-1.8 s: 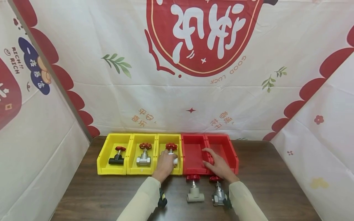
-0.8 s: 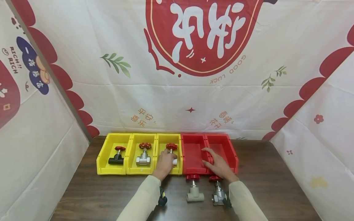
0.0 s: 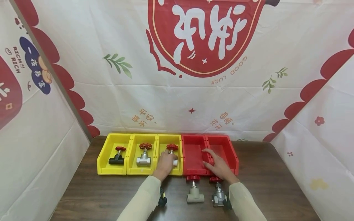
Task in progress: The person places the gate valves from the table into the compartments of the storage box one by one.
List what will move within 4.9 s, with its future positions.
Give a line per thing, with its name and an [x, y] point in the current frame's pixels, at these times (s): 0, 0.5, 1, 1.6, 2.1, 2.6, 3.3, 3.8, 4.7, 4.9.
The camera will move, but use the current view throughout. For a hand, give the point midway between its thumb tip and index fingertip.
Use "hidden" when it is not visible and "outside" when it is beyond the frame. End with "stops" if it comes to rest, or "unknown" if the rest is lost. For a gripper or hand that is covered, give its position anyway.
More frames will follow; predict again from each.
left hand: [181, 161] [182, 161] [183, 160] [180, 160] [170, 160] [166, 159] stops
right hand: [209, 157] [209, 157] [208, 157] [208, 157] [209, 157] [208, 157] [208, 157] [214, 157] [205, 181] [202, 186]

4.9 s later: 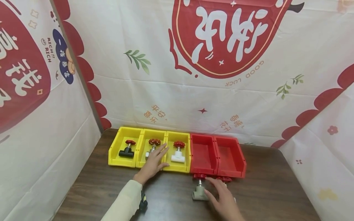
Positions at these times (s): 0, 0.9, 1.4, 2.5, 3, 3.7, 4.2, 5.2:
grey-beige gate valve with red handwheel: [200, 189] [200, 189] [199, 189] [198, 189] [198, 189] [199, 185] [199, 181] [203, 166]
right hand: [210, 185] [201, 189] [199, 192] [197, 194] [196, 193] [197, 188] [199, 183] [203, 169]

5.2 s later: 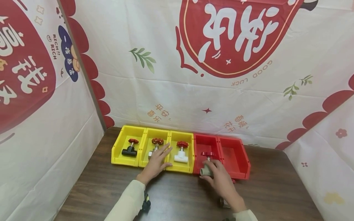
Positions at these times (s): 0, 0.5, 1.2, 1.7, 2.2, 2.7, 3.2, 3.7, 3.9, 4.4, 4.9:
grey-beige gate valve with red handwheel: [207, 167] [205, 161] [205, 157] stops
right hand: [207, 170] [206, 165] [206, 161] stops

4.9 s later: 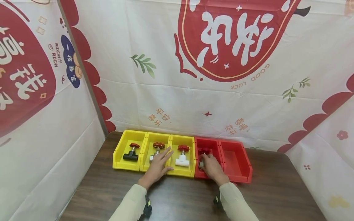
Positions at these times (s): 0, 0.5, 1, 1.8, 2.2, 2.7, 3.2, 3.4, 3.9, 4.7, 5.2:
right hand: [206, 163] [206, 162] [208, 162] [222, 170] [227, 179] [231, 189] [232, 197] [232, 198] [230, 203] [229, 205] [229, 206]

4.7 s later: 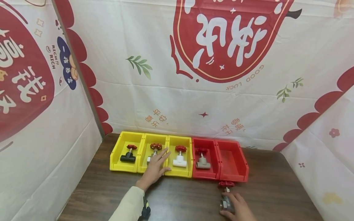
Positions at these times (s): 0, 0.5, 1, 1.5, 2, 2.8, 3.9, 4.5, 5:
steel gate valve with red handwheel: [227, 199] [227, 198] [226, 199] [227, 199] [226, 199] [230, 189] [231, 172] [230, 165] [229, 162]
right hand: [226, 205] [226, 205] [226, 205] [226, 206] [226, 205] [231, 194] [234, 176] [234, 170] [231, 166]

